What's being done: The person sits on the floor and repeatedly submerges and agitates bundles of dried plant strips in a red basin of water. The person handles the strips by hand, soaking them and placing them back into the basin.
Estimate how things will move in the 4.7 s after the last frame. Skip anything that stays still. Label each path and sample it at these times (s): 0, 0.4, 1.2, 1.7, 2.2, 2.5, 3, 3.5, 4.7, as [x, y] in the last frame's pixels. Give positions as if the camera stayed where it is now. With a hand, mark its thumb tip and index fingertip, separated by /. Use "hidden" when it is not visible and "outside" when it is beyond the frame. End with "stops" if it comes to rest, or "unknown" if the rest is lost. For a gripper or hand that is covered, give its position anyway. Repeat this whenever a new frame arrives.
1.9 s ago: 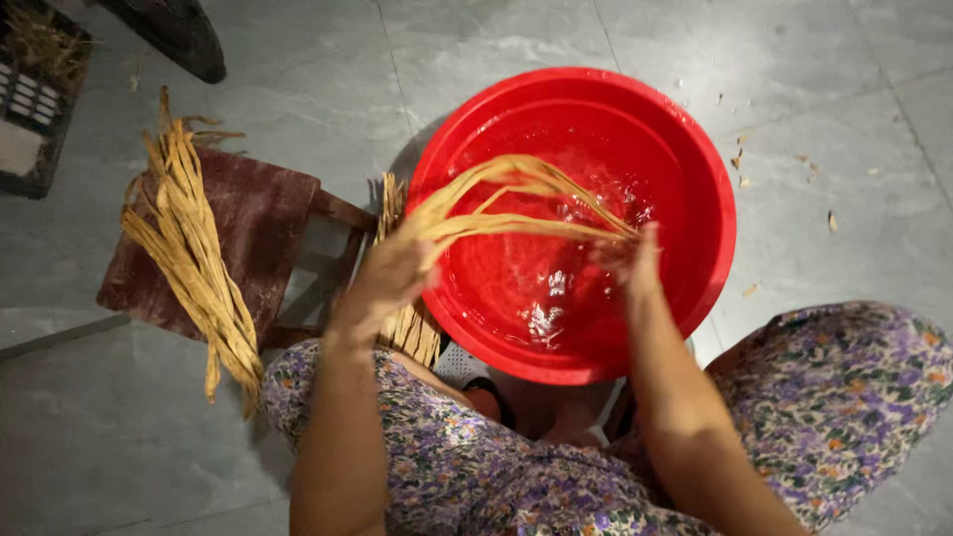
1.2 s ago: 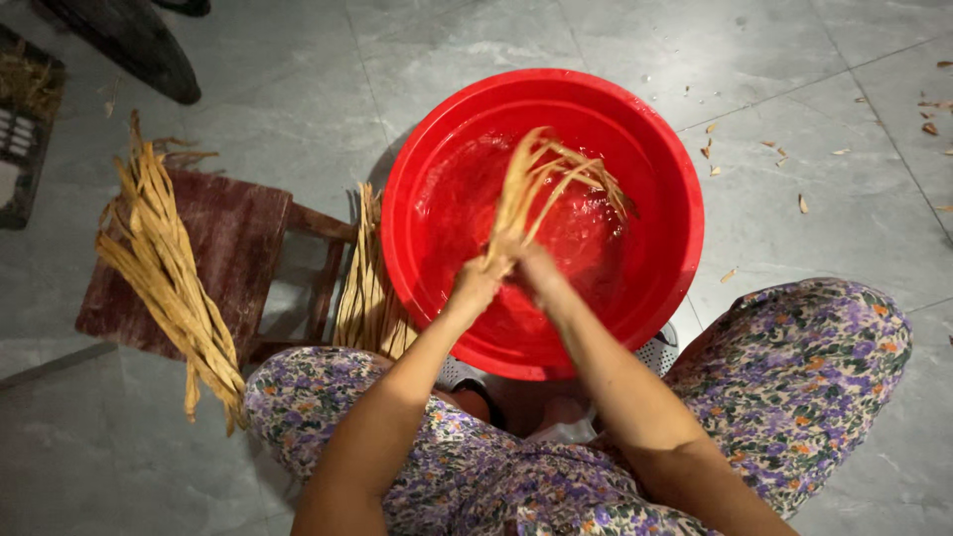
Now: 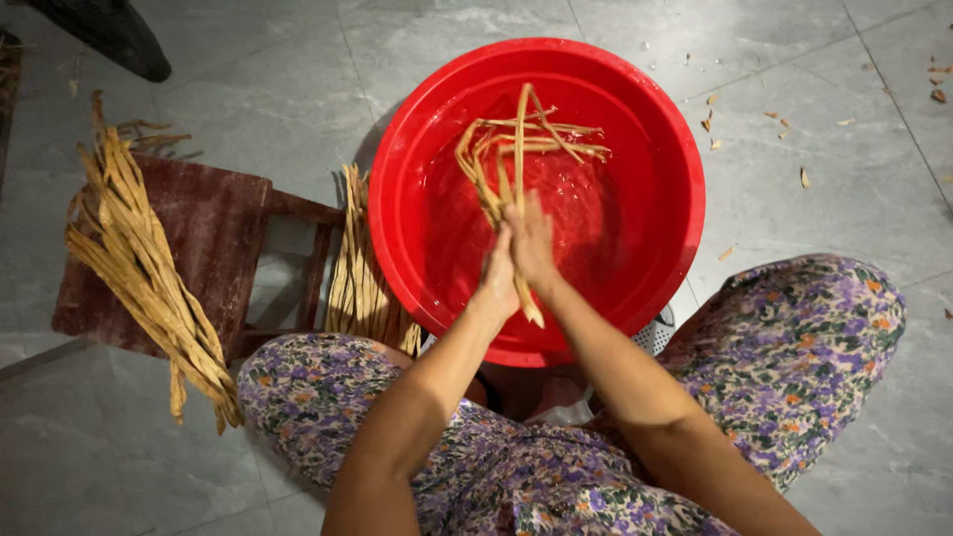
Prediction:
bundle of dried plant strips: [499, 176] [487, 182] [491, 174] [572, 204] [537, 186] [537, 177] [517, 199] [516, 192] [502, 220]
left hand: [498, 216]/[527, 215] [490, 211]/[521, 214] [523, 222]/[531, 228] [559, 294]/[550, 276] [522, 201]/[530, 185] [507, 186]/[512, 178] [499, 196]/[532, 197] [513, 190]/[527, 199] [493, 183]/[513, 172]
right hand: [504, 203]/[503, 193] [494, 214]/[493, 195] [525, 195]/[502, 217] [576, 171]/[564, 185] [536, 185]/[530, 190] [543, 181]/[530, 196] [516, 200]/[512, 182] [521, 184]/[510, 180] [503, 167]/[516, 142]

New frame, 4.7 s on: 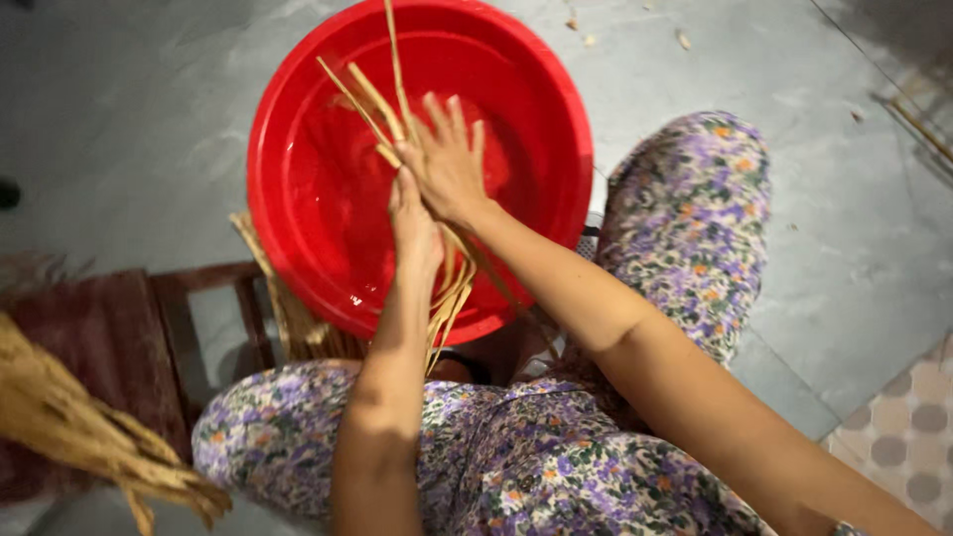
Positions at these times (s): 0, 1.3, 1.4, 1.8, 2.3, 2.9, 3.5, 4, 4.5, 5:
bundle of dried plant strips: [424, 201] [458, 185] [477, 188] [429, 172] [393, 153] [394, 158] [394, 154] [411, 167] [401, 172] [389, 181]
left hand: [399, 168]/[416, 150] [461, 212]/[478, 217] [468, 221]/[485, 220] [440, 171]/[447, 177] [410, 137]/[421, 137] [451, 196]/[425, 200] [446, 192]/[447, 195] [472, 210]/[473, 209] [451, 196]/[440, 199] [427, 180]/[442, 198]
right hand: [401, 150]/[403, 118] [450, 45]/[431, 57] [499, 11]/[470, 31] [410, 119]/[400, 108] [454, 44]/[430, 45] [449, 196]/[459, 198] [458, 238]/[451, 245] [471, 218]/[461, 223] [462, 240]/[469, 240] [471, 205]/[470, 208]

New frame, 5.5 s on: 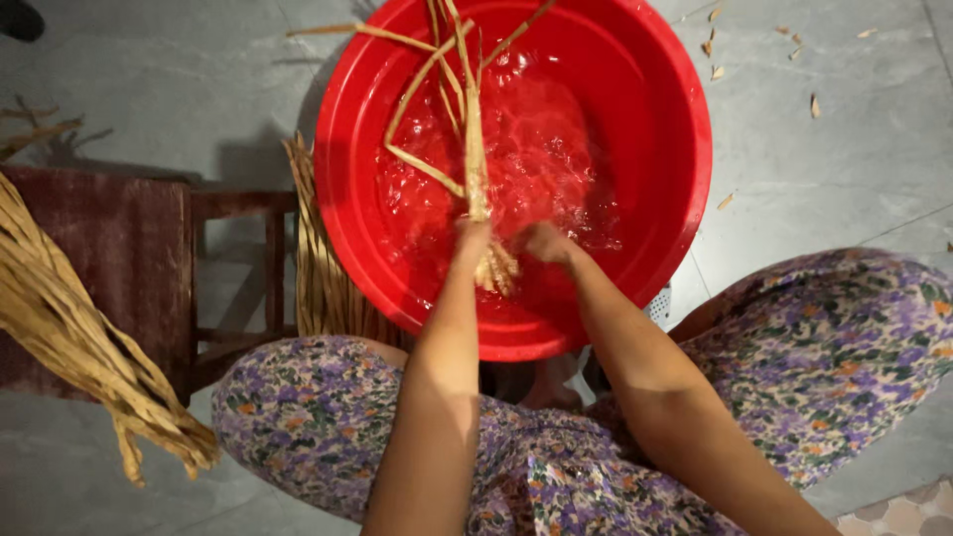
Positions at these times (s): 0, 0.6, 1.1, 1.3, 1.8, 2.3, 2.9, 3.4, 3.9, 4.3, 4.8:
bundle of dried plant strips: [474, 156] [460, 178] [545, 208] [527, 174] [511, 142] [536, 136] [514, 193] [497, 160] outside [109, 265] hidden
left hand: [501, 202]/[487, 204] [535, 257]/[527, 255] [550, 242]/[544, 247] [503, 216]/[512, 212] [484, 216]/[476, 215] [551, 231]/[548, 221] [483, 232]/[480, 242] [445, 202]/[428, 206] outside [185, 282]/[142, 291] [292, 202]/[274, 196]
right hand: [502, 236]/[492, 233] [490, 235]/[505, 242] [543, 153]/[533, 150] [581, 127]/[572, 128] [517, 182]/[509, 194] [502, 200]/[494, 201] [592, 100]/[587, 108] [636, 93]/[603, 104] [574, 115]/[563, 123] [575, 129]/[561, 127] [554, 149]/[550, 159]

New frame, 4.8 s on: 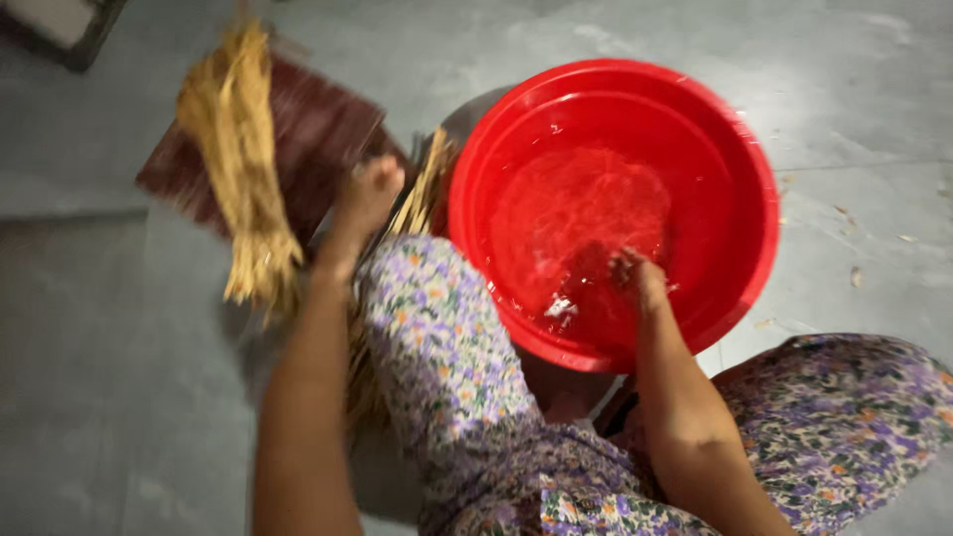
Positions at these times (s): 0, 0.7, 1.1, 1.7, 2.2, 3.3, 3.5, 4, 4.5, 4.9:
bundle of dried plant strips: hidden hidden hidden [435, 79] [673, 202] [567, 292] [582, 254] [603, 232] [602, 219] [602, 218]
left hand: [400, 176]/[388, 166] [439, 266]/[430, 265] [441, 249]/[436, 249] [454, 122]/[456, 115] [634, 210]/[642, 188] [592, 291]/[593, 273] [617, 212]/[619, 182] [621, 208]/[623, 210] [626, 198]/[629, 193] [611, 216]/[616, 219]
right hand: [621, 230]/[614, 236] [600, 241]/[601, 252] [593, 238]/[594, 248] [594, 212]/[589, 217] [746, 182]/[784, 146] [619, 215]/[606, 236] [633, 172]/[613, 184] [628, 170]/[616, 162] [666, 164]/[654, 150] [667, 143]/[655, 138]

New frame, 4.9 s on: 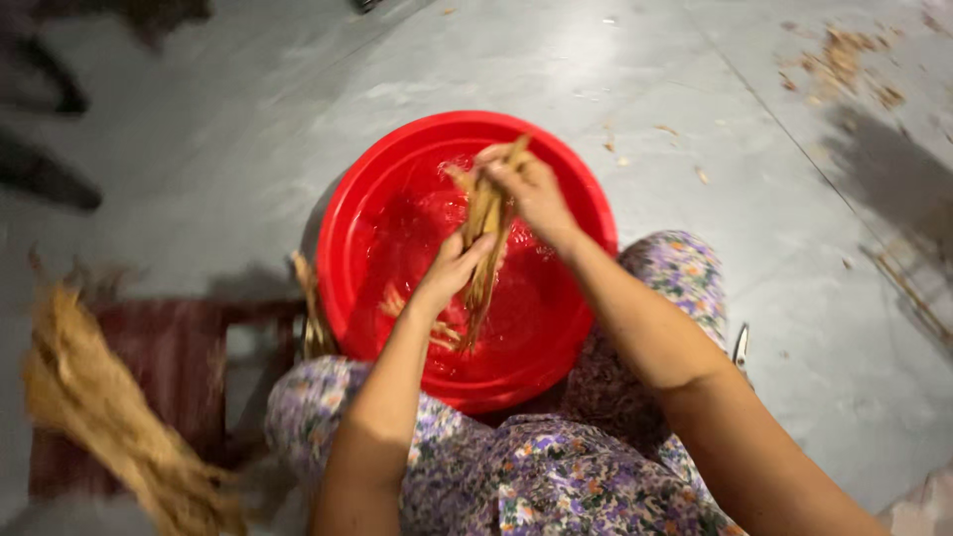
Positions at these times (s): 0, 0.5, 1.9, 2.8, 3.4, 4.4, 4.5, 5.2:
bundle of dried plant strips: [484, 246] [445, 259] [481, 222] [445, 263] [426, 251] [441, 271] [448, 293] [460, 284]
left hand: [492, 237]/[499, 234] [467, 257]/[461, 253] [440, 235]/[466, 240] [447, 274]/[453, 275] [413, 279]/[428, 298] [432, 313]/[447, 326] [439, 329]/[450, 337] [472, 313]/[474, 314]
right hand: [493, 164]/[482, 162] [462, 174]/[484, 117] [518, 158]/[515, 178] [433, 221]/[434, 218] [402, 255]/[397, 259] [417, 272]/[408, 269] [437, 251]/[427, 249] [445, 271]/[434, 280]

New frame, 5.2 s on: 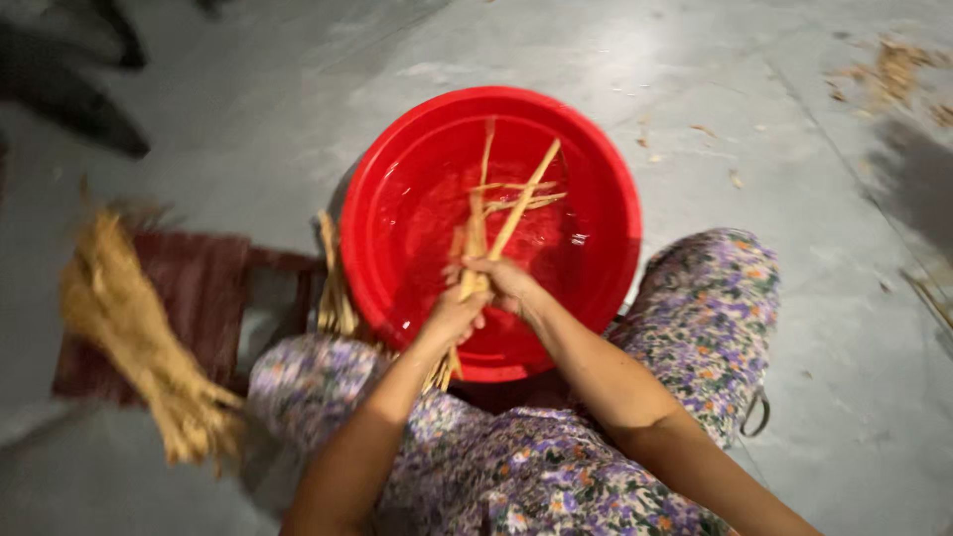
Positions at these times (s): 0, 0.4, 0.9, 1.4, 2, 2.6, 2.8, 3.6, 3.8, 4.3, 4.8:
bundle of dried plant strips: [475, 265] [512, 278] [465, 248] [496, 221] [503, 264] [478, 240] [491, 268] [485, 246] [506, 272] [479, 283] [466, 280]
left hand: [483, 296]/[485, 297] [494, 304]/[499, 308] [463, 266]/[470, 272] [497, 276]/[498, 287] [465, 300]/[469, 306] [469, 300]/[463, 302] [460, 309]/[469, 310] [484, 312]/[482, 314] [483, 316]/[490, 316] [437, 316]/[446, 317] [412, 319]/[421, 326]
right hand: [461, 249]/[449, 257] [546, 210]/[540, 204] [499, 218]/[471, 238] [482, 237]/[476, 231] [556, 205]/[559, 200] [463, 240]/[452, 237] [520, 206]/[509, 209] [462, 247]/[459, 248] [509, 231]/[501, 233] [535, 207]/[528, 209] [532, 199]/[523, 211]

